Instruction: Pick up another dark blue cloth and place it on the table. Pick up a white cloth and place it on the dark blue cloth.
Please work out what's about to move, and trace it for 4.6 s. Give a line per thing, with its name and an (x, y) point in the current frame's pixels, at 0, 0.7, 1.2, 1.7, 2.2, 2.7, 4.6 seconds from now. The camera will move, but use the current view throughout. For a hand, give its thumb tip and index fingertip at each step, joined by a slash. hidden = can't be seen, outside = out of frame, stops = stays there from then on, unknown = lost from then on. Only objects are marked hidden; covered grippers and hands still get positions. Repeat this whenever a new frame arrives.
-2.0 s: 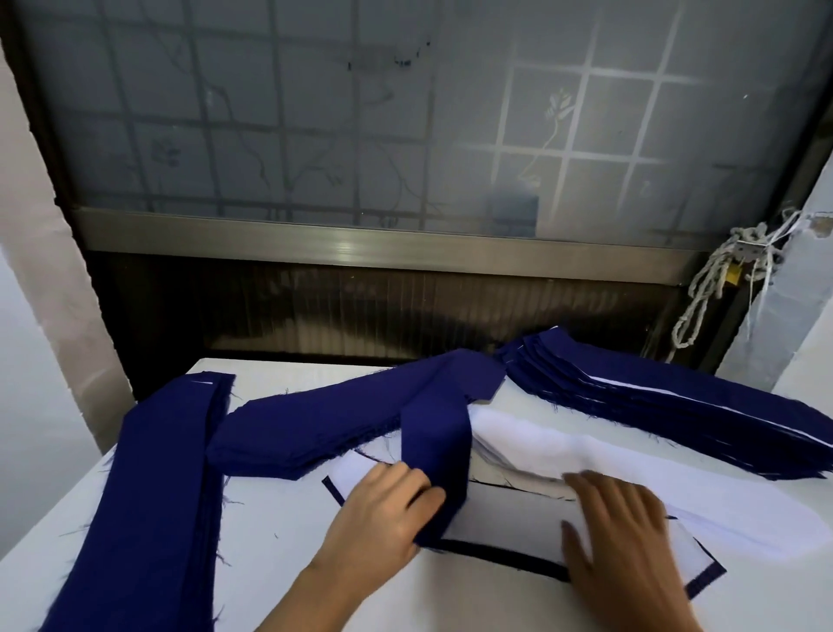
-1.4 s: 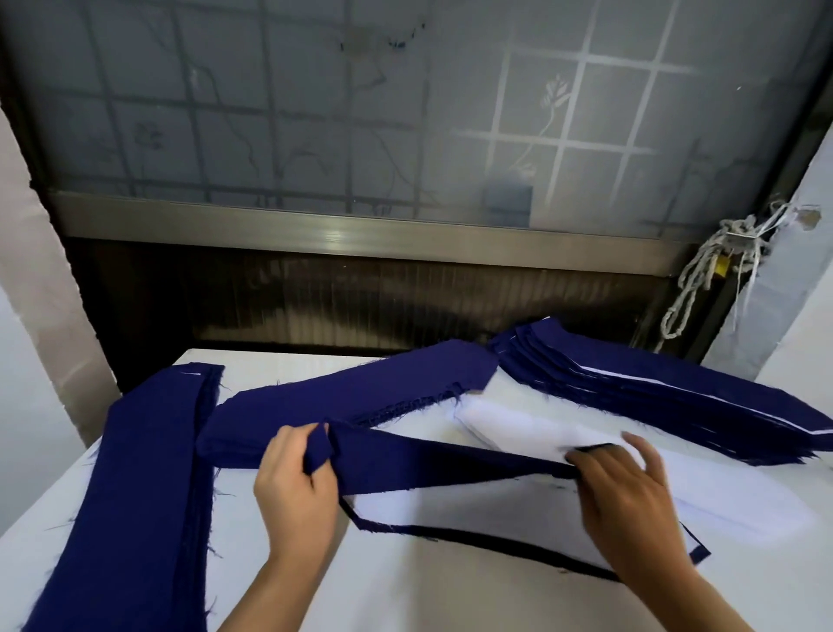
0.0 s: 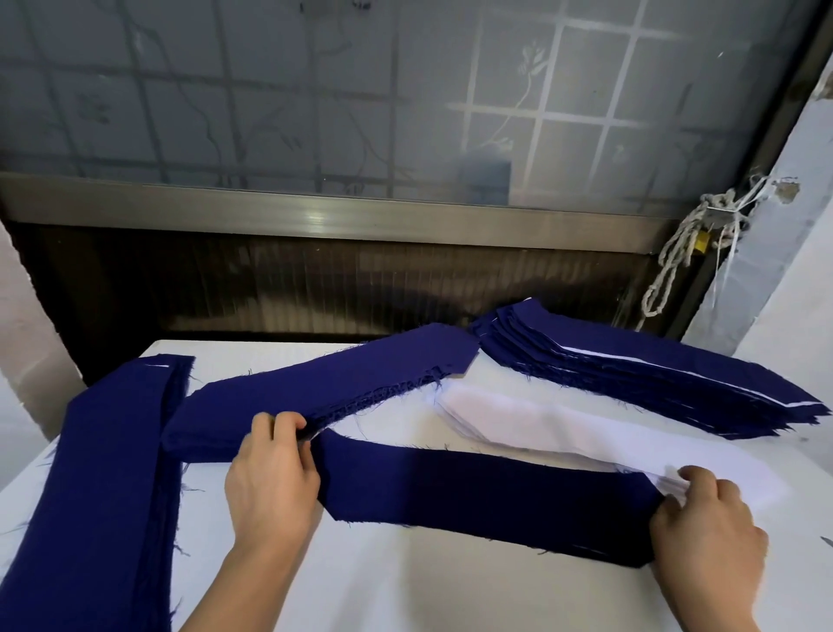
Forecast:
dark blue cloth strip: (482, 498) (484, 503) (486, 504) (484, 536) (201, 540) hidden (102, 494)
left hand: (303, 452)/(297, 436) (342, 449)/(319, 462) (358, 451)/(356, 458) (339, 501)/(351, 499) (157, 384)/(156, 411) unknown
right hand: (675, 509)/(689, 486) (627, 490)/(665, 486) (609, 493)/(621, 500) (398, 559)/(371, 485) (219, 622)/(259, 501) unknown

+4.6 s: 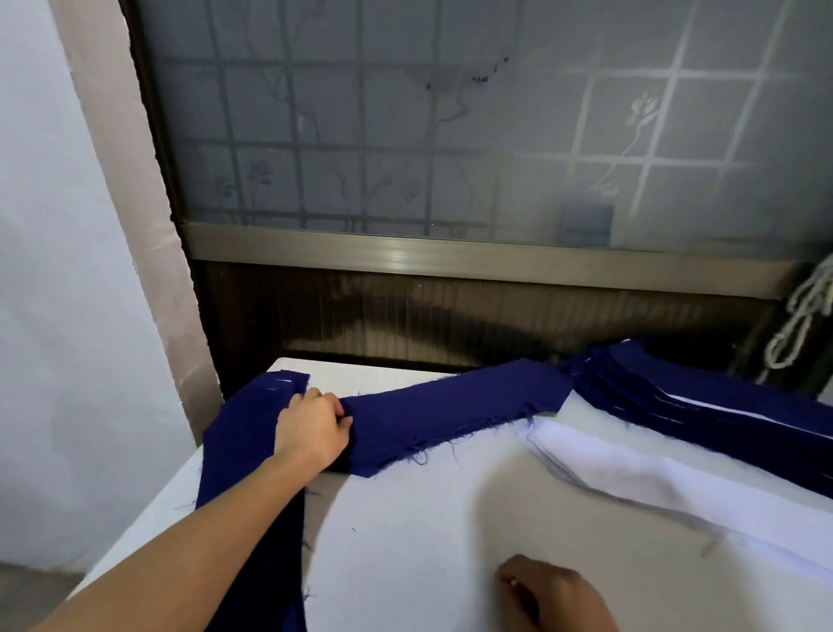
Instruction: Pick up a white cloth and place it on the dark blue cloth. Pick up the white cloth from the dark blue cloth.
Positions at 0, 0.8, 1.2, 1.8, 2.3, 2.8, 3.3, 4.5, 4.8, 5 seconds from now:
dark blue cloth strip: hidden (435, 405) (432, 409) (581, 484) (568, 491) (567, 489) (561, 487) (537, 502) (539, 484) (559, 504)

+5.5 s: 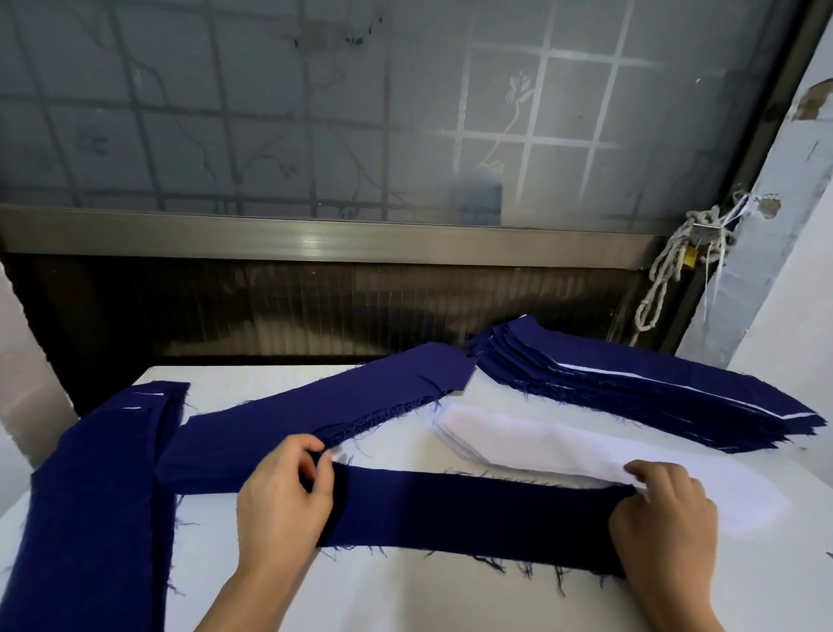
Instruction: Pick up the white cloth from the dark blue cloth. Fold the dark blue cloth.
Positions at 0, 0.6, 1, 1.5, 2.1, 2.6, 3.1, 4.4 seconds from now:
dark blue cloth strip: (469, 516) (479, 506) (481, 508) (478, 509) (475, 510) (477, 510) (475, 509) (483, 554)
white cloth strip: (605, 455) (605, 455) (605, 455) (605, 455) (593, 452) (592, 454) (587, 453) (470, 475)
left hand: (329, 458)/(323, 453) (357, 495)/(356, 492) (354, 482)/(355, 490) (351, 484)/(355, 494) (349, 487)/(351, 498) (349, 479)/(353, 489) (347, 477)/(350, 491) (350, 480)/(343, 505)
right hand: (640, 519)/(629, 478) (617, 516)/(625, 526) (507, 424)/(500, 419) (501, 427)/(495, 431) (492, 425)/(498, 431) (506, 424)/(513, 429) (493, 425)/(491, 434) (369, 475)/(368, 466)

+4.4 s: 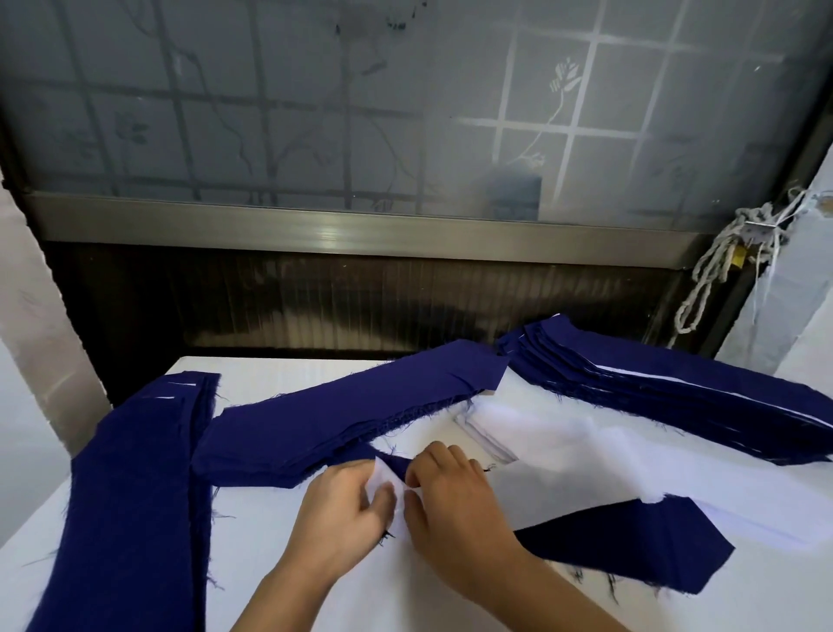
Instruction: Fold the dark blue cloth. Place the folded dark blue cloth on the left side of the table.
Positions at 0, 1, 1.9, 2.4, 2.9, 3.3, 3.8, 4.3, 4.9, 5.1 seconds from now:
white cloth strip: (547, 485) (511, 499) (519, 525) (518, 523) (520, 522) (517, 523) (515, 526) (531, 526) stops
white cloth strip: (677, 469) (677, 469) (677, 469) (677, 469) (677, 469) (677, 469) (677, 469) (677, 469) (652, 465) (652, 460)
left hand: (387, 479)/(379, 504) (355, 450)/(361, 470) (363, 468)/(361, 482) (361, 466)/(347, 489) (372, 469)/(371, 479) (361, 467)/(363, 467) (351, 472)/(348, 461) (374, 474)/(374, 472) (371, 475)/(370, 484) (369, 474)/(369, 485)
right hand: (408, 475)/(406, 465) (680, 530)/(669, 517) (697, 537)/(696, 519) (699, 528)/(701, 520) (709, 522)/(703, 513) (718, 530)/(708, 520) (721, 538)/(718, 521) (556, 437)/(548, 425) (546, 433)/(532, 438) (546, 432)/(536, 437)

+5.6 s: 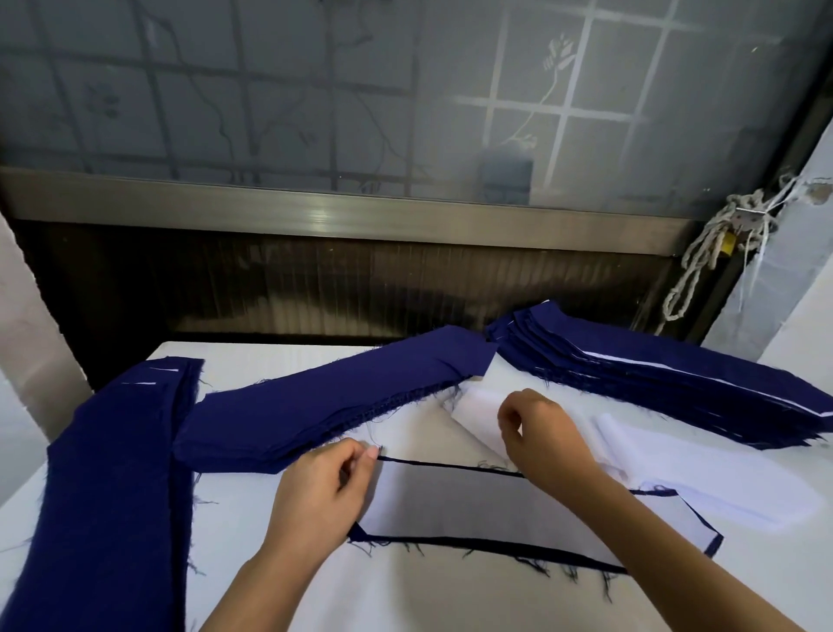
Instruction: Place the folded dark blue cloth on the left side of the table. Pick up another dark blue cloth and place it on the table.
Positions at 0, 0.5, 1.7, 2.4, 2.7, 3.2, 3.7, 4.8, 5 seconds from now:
white cloth strip: (635, 453) (636, 449) (556, 472) (492, 488) (514, 490) (525, 512) (527, 513) (542, 523) (542, 523)
left hand: (373, 447)/(368, 478) (370, 453)/(358, 484) (392, 446)/(401, 446) (357, 437)/(365, 436) (353, 440)/(357, 442) (349, 454)/(347, 471) (348, 455)/(342, 473) (230, 408)/(223, 412) (227, 414)/(224, 426)
right hand: (506, 415)/(502, 419) (516, 420)/(522, 423) (427, 477)/(428, 479) (588, 486)/(567, 453) (667, 492)/(666, 462) (689, 510)/(693, 461) (694, 527)/(674, 502) (693, 551)/(682, 526) (695, 551)/(683, 527)

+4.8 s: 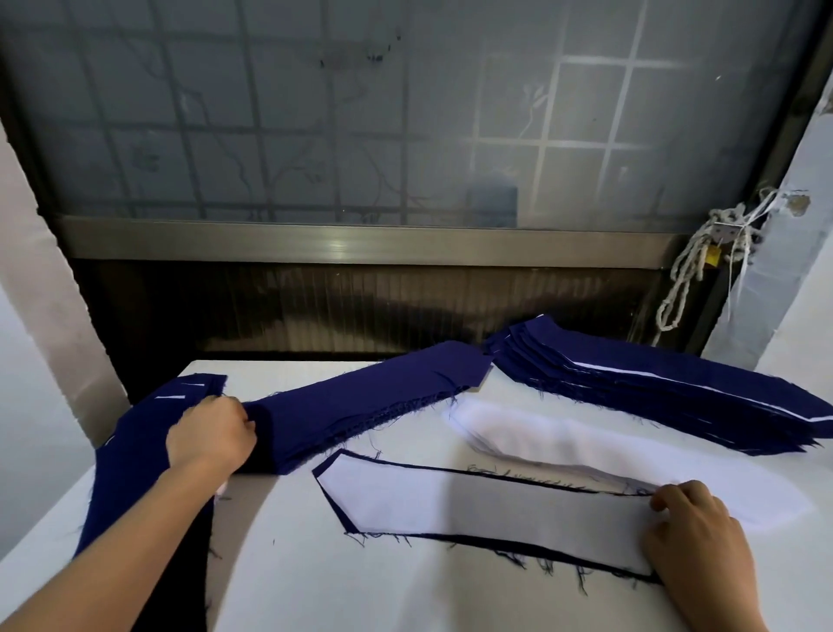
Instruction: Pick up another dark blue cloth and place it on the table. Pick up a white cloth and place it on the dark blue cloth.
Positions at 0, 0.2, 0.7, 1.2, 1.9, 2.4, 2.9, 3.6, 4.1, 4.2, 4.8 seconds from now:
dark blue cloth strip: (345, 397) (345, 398) (348, 399) (347, 398) (397, 404) (399, 395) (443, 448) (492, 510) stops
left hand: (246, 416)/(241, 420) (244, 421)/(241, 432) (264, 431)/(272, 410) (256, 436)/(258, 433) (378, 461)/(393, 447) (369, 453)/(377, 440) (305, 428)/(317, 425) (345, 459)/(336, 467) (346, 458)/(333, 462) stops
right hand: (673, 549)/(662, 526) (675, 550)/(662, 526) (667, 544)/(659, 527) (671, 548)/(661, 530) (651, 516)/(645, 499) (386, 455)/(367, 427) (624, 469)/(599, 443) (667, 510)/(667, 503) (650, 501)/(660, 484) (643, 516)/(646, 473) (670, 515)/(668, 486)

